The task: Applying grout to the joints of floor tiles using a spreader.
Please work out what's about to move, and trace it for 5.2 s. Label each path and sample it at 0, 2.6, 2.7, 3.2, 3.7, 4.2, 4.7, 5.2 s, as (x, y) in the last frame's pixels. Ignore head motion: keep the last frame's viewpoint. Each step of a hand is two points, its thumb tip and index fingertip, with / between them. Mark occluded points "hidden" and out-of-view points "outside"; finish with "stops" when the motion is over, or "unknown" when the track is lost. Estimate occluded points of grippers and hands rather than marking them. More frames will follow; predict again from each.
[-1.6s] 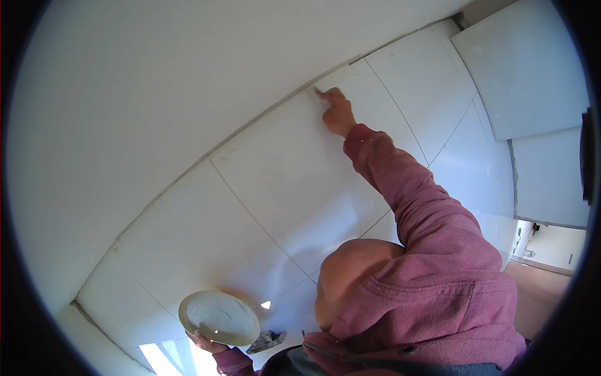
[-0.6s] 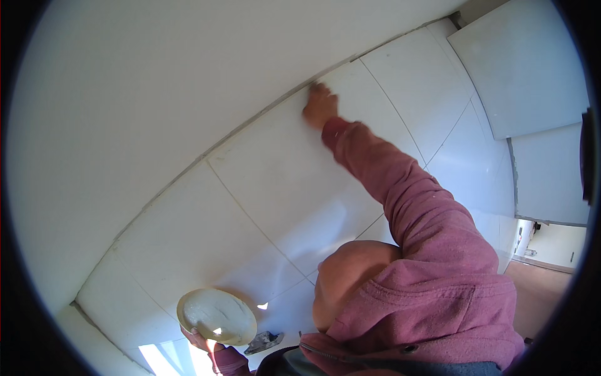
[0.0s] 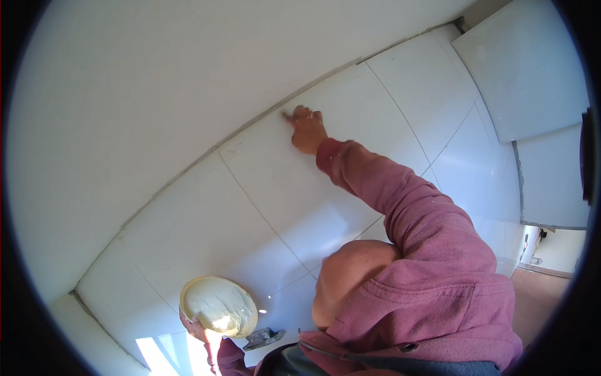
yellow tub of grout: (219, 307) (213, 298) (212, 299) (210, 302) outside outside (371, 369) (374, 372)
dark rectangular grout spreader: (264, 338) (264, 338) (264, 338) (264, 338) (264, 338) (264, 338) (272, 329) (282, 353)
left hand: (192, 318)/(181, 302) (188, 312)/(188, 301) (187, 311)/(189, 300) (188, 315)/(188, 302) outside outside (385, 372)/(379, 374) (380, 375)/outside
right hand: (306, 124)/(296, 101) (276, 272)/(250, 285) (274, 283)/(239, 287) (292, 242)/(261, 240) (224, 257)/(199, 255) (235, 275)/(216, 284) (248, 302)/(243, 297) (256, 339)/(246, 331)

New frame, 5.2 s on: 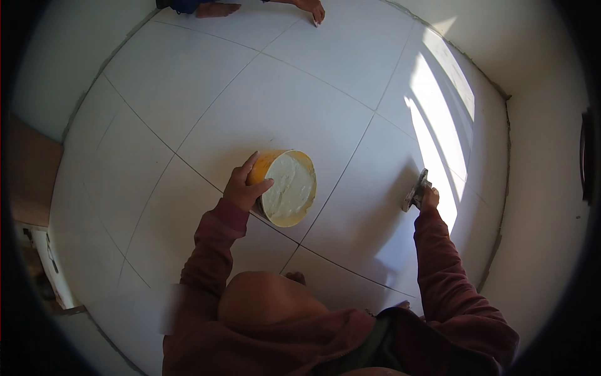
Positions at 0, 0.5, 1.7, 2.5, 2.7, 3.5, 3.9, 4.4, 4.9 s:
yellow tub of grout: (284, 188) (291, 186) hidden (298, 182) stops
dark rectangular grout spreader: (415, 191) (331, 206) (322, 237) (316, 215) (335, 217) (319, 250) (324, 236) (310, 246) (328, 229)
left hand: (269, 183)/(259, 156) (279, 171)/(271, 150) unknown
right hand: (426, 185)/(430, 185) (338, 191)/(332, 181) (323, 241)/(315, 233) (316, 198)/(312, 195) (347, 200)/(338, 205) (327, 248)/(318, 242) (332, 235)/(324, 226) (320, 246)/(314, 237) (339, 228)/(329, 220)

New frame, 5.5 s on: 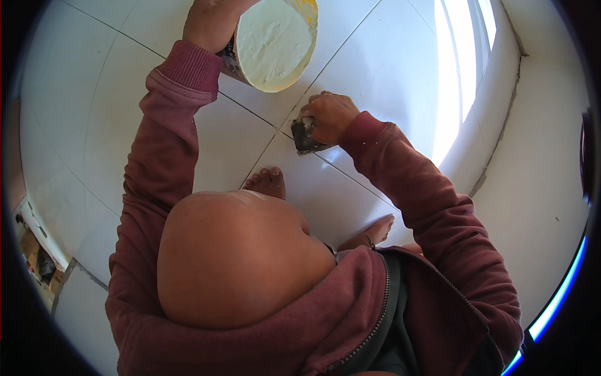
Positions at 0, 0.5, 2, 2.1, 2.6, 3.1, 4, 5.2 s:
dark rectangular grout spreader: (313, 133) (319, 126) (329, 95) (328, 101) (340, 91) (343, 75) (346, 53) (346, 78)
left hand: outside outside outside outside outside outside (244, 4)/outside unknown
right hand: (316, 125)/(303, 115) (326, 124)/(315, 112) (340, 97)/(326, 85) (340, 95)/(325, 85) (350, 86)/(336, 78) (356, 83)/(342, 71) (353, 56)/(350, 42) (355, 77)/(341, 66)

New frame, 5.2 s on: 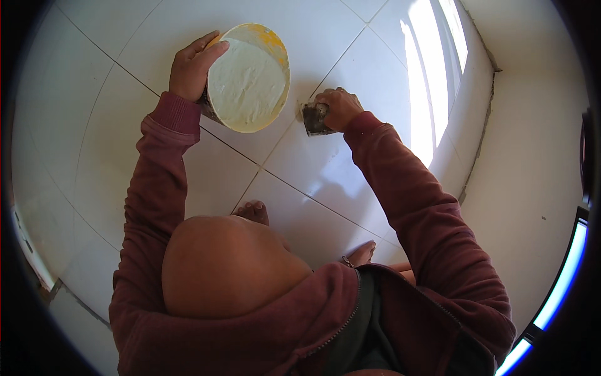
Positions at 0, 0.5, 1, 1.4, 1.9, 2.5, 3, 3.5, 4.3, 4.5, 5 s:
dark rectangular grout spreader: (321, 118) (322, 102) (315, 141) (280, 160) (281, 121) (345, 106) (335, 95) (341, 82) (344, 97) (348, 71) (362, 68)
right hand: (330, 117)/(317, 107) (327, 99)/(319, 90) (320, 126)/(310, 121) (290, 157)/(283, 147) (290, 108)/(279, 96) (352, 109)/(340, 91) (343, 90)/(329, 82) (351, 77)/(340, 68) (346, 92)/(333, 86) (357, 66)/(346, 59) (366, 60)/(355, 55)

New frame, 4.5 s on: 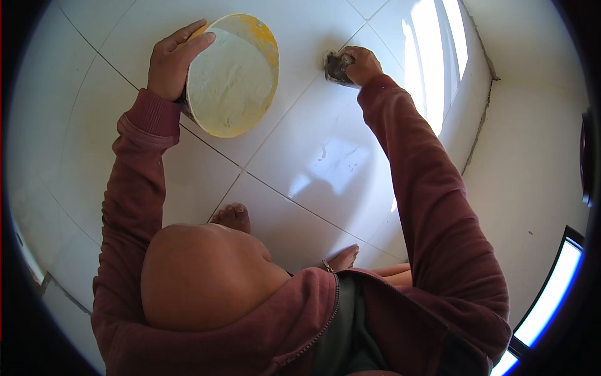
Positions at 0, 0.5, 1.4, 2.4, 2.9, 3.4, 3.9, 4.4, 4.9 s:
yellow tub of grout: (231, 76) (231, 76) (241, 80) (247, 76) (246, 76) (243, 76) (246, 78) (240, 72) (230, 72)
dark rectangular grout spreader: (342, 70) (358, 67) (341, 101) (381, 44) (384, 38) (371, 64) (371, 41) (348, 81) (249, 171)
left hand: (209, 36)/(210, 24) (208, 39)/(209, 24) (226, 43)/(223, 23) (234, 54)/(229, 20) (233, 52)/(227, 20) (224, 45)/(220, 18) (231, 49)/(228, 20) (226, 31)/(220, 16) (215, 12)/(221, 22)
right hand: (352, 65)/(341, 57) (363, 59)/(351, 52) (344, 81)/(334, 82) (378, 38)/(368, 33) (389, 28)/(378, 24) (374, 52)/(362, 49) (375, 33)/(368, 28) (350, 68)/(342, 66) (257, 173)/(258, 161)

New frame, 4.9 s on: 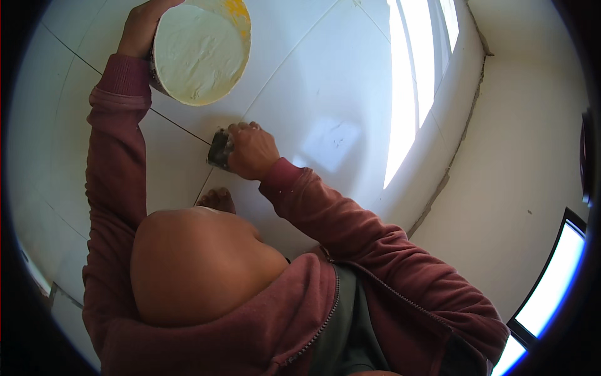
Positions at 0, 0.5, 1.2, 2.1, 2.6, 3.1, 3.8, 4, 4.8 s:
dark rectangular grout spreader: (228, 149) (254, 168) (236, 164) (253, 171) (256, 165) (271, 193) (289, 175) (322, 205) (284, 172)
left hand: outside/(189, 3) outside (174, 6)/(181, 6) (179, 8)/(184, 4) (178, 10)/(182, 5) (183, 8)/outside (180, 7)/(182, 4) (183, 6)/outside (187, 2)/(190, 1)
right hand: (237, 151)/(238, 139) (265, 171)/(255, 145) (246, 172)/(242, 151) (259, 184)/(258, 163) (255, 171)/(251, 162) (274, 204)/(267, 185) (284, 181)/(280, 177) (327, 203)/(317, 196) (281, 181)/(269, 173)

